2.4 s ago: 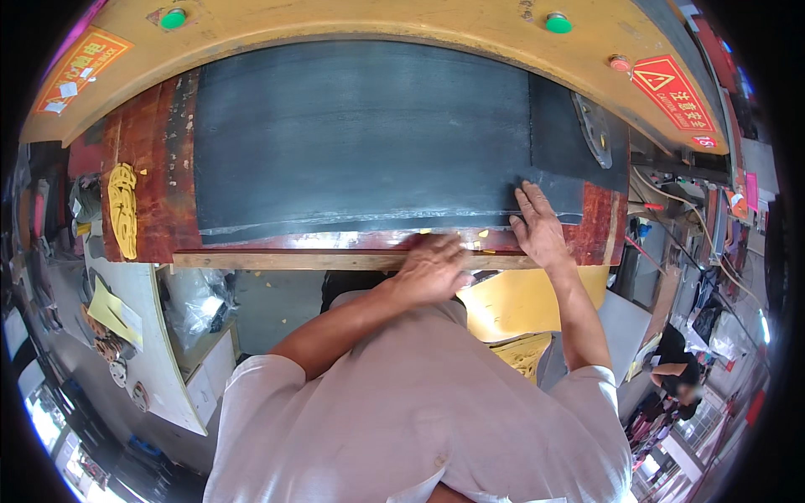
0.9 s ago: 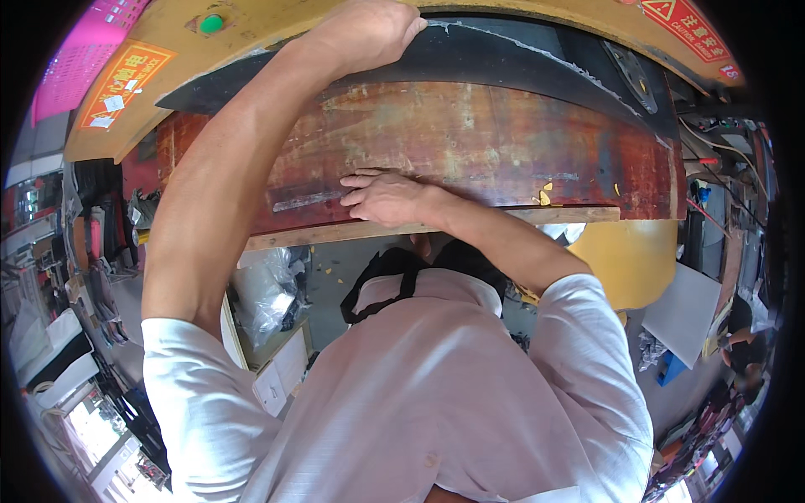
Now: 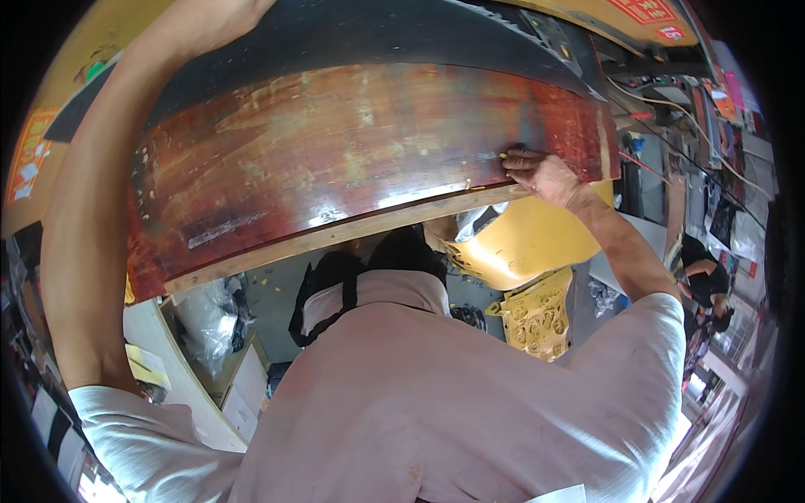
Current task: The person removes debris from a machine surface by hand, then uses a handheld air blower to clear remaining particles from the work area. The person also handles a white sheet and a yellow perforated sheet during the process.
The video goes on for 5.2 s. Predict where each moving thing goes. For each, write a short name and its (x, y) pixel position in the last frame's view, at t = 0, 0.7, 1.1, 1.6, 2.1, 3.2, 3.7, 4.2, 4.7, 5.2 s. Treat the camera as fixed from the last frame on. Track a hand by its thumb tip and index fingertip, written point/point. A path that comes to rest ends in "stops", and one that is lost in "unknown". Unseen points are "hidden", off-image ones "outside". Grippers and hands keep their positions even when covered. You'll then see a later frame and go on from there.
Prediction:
black rubber sheet: (346, 35) (384, 40) (381, 47) (380, 58) (399, 68) (277, 93) (283, 95) (291, 95) (284, 97) (267, 110)
left hand: outside/(259, 1) (265, 6)/(240, 17) (263, 14)/(238, 25) (255, 24)/(234, 31) (285, 111)/(268, 117) (334, 150)/(318, 154) (321, 173)/(302, 162) (249, 206)/(245, 187) (233, 209)/(229, 201) (165, 239)/(168, 248)
right hand: (521, 178)/(508, 170) (527, 156)/(524, 148) (554, 183)/(552, 175) (567, 172)/(564, 161) (568, 184)/(573, 168) (389, 125)/(381, 93) (425, 139)/(421, 124) (423, 141)/(419, 125) (426, 144)/(426, 128) (428, 143)/(426, 127)

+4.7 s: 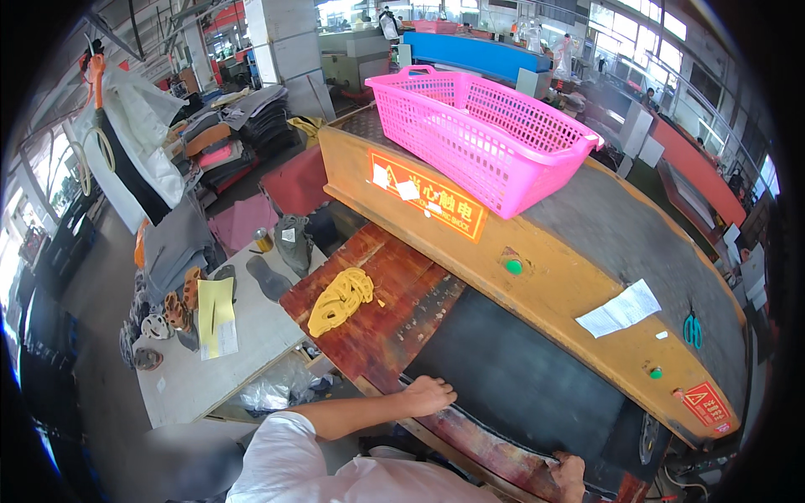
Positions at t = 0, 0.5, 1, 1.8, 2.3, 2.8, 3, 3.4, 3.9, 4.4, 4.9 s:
black rubber sheet: (518, 380) (507, 378) (505, 385) (502, 384) (504, 384) (507, 374) (508, 376) (507, 374) (507, 379) (501, 382) (503, 384)
left hand: (444, 403)/(446, 397) (396, 362)/(386, 364) (406, 381)/(399, 380) (407, 386)/(398, 390) (405, 390)/(397, 393) (405, 389)/(399, 389) (405, 384)/(396, 389) (404, 380)/(396, 385) (412, 386)/(407, 385) (402, 374)/(401, 374) (401, 370)/(400, 372)
right hand: (549, 463)/(555, 455) (550, 464)/(555, 454) (532, 473)/(554, 451) (534, 479)/(558, 455) (541, 489)/(566, 461) (542, 482)/(558, 461) (533, 483)/(562, 466) (526, 481)/(556, 459) (534, 469)/(562, 452) (538, 467)/(563, 452) (541, 469)/(558, 457)

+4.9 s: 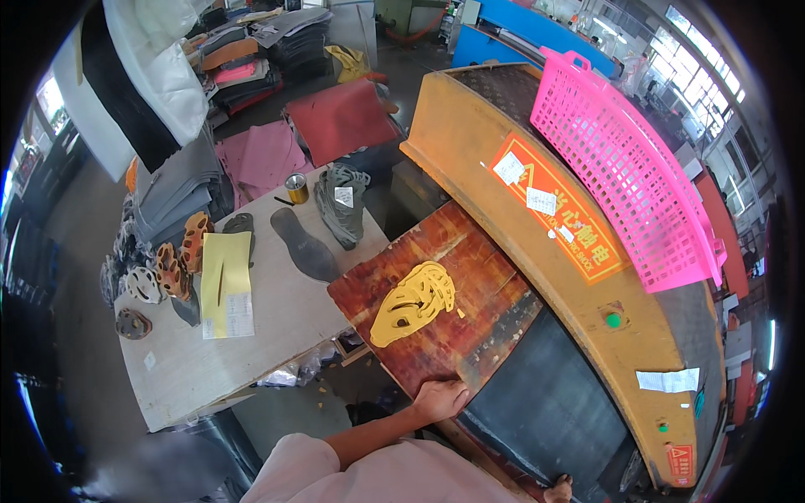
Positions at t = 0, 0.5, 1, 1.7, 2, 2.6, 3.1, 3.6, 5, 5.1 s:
black rubber sheet: (547, 409) (549, 404) (548, 407) (551, 418) (561, 425) (587, 448) (587, 444) (578, 431) (592, 442) (592, 442)
left hand: (467, 391)/(463, 390) (464, 392)/(461, 391) (463, 391)/(459, 390) (467, 388)/(458, 392) (475, 394)/(456, 390) (468, 373)/(462, 371) (470, 360)/(453, 361) (466, 362)/(448, 360) (449, 315)/(439, 326) (429, 297)/(421, 304)
right hand: (550, 483)/(563, 473) (545, 486)/(566, 471) (547, 485)/(564, 472) (542, 487)/(559, 473) (543, 488)/(556, 473) (542, 486)/(560, 468) (551, 484)/(561, 470) (536, 493)/(546, 478) (575, 413)/(572, 406) (571, 410)/(567, 403)

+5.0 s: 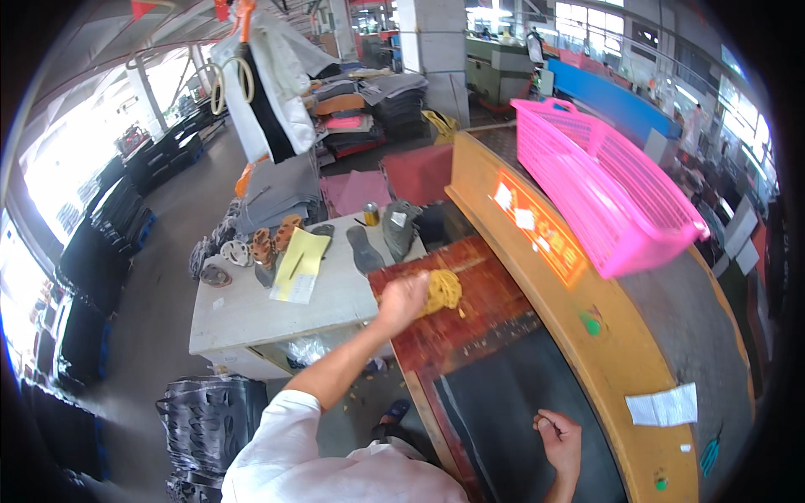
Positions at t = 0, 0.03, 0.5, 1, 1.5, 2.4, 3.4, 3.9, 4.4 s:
orange air blow gun with hose: (244, 13) (244, 13) (239, 11) (333, 106) (514, 345) outside (558, 494) outside outside
left hand: (428, 281)/(424, 295) (412, 260)/(411, 271) (248, 35)/(241, 40) unknown
right hand: (543, 422)/(541, 413) (538, 416)/(536, 408) (421, 347)/(423, 341) (419, 343)/(427, 334) (504, 347)/(528, 348) outside (534, 491)/(536, 490) outside outside

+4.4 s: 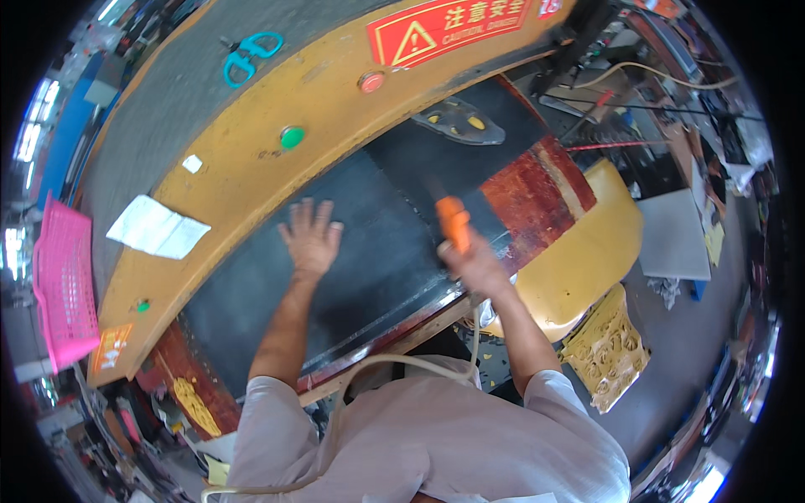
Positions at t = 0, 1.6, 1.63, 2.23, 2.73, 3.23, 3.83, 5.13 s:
black rubber sheet: (346, 270) (331, 242) (330, 239) (303, 237) (304, 224) (311, 233) (309, 231) (319, 226)
orange air blow gun with hose: (454, 224) (365, 353) (387, 345) (370, 308) (313, 351) (314, 357) (286, 367) (413, 312)
left hand: (338, 233)/(328, 210) (296, 269)/(307, 249) (298, 272)/(309, 254) (288, 266)/(292, 263) (287, 256)/(287, 242) (296, 268)/(293, 270) (294, 270)/(288, 269) (285, 267)/(279, 280)
right hand: (451, 248)/(452, 236) (354, 387)/(354, 375) (358, 382)/(358, 370) (352, 334)/(364, 324) (308, 379)/(315, 372) (307, 382)/(314, 372) (290, 407)/(291, 398) (388, 336)/(394, 322)

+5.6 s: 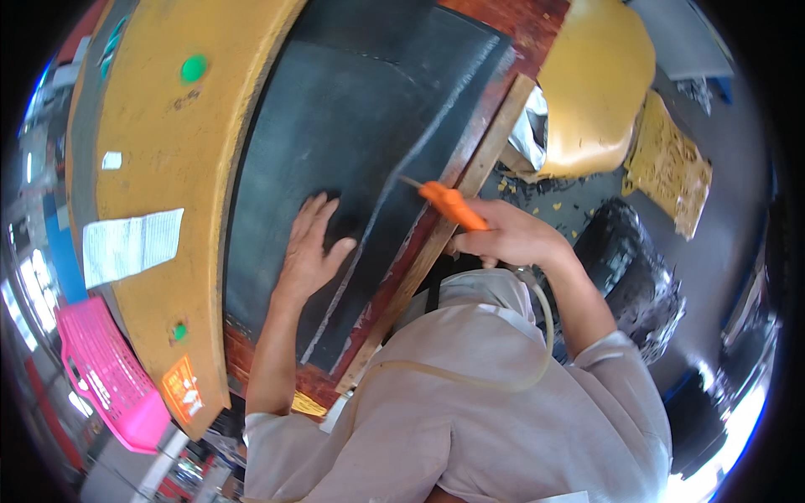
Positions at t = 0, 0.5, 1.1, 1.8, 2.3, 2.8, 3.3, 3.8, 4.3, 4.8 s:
black rubber sheet: (333, 163) (336, 200) (336, 200) (336, 200) (336, 200) (336, 200) (294, 171) (294, 148) (298, 148) (289, 152)
orange air blow gun with hose: (453, 206) (498, 138) (445, 155) (358, 238) (406, 255) (470, 258) (487, 235) (370, 308) (330, 332) (336, 349)
left hand: (341, 229)/(328, 202) (395, 146)/(359, 115) (371, 168)/(333, 155) (315, 269)/(282, 264) (343, 291)/(310, 269) (385, 271)/(363, 245) (306, 274)/(309, 263) (281, 275)/(282, 272) (287, 267)/(293, 274) (277, 264)/(282, 265)
right hand: (458, 247)/(449, 228) (508, 186)/(490, 161) (463, 196)/(447, 177) (382, 264)/(375, 254) (427, 288)/(423, 277) (470, 296)/(473, 279) (477, 262)/(475, 254) (385, 316)/(385, 312) (347, 353)/(359, 349) (356, 364)/(364, 358)

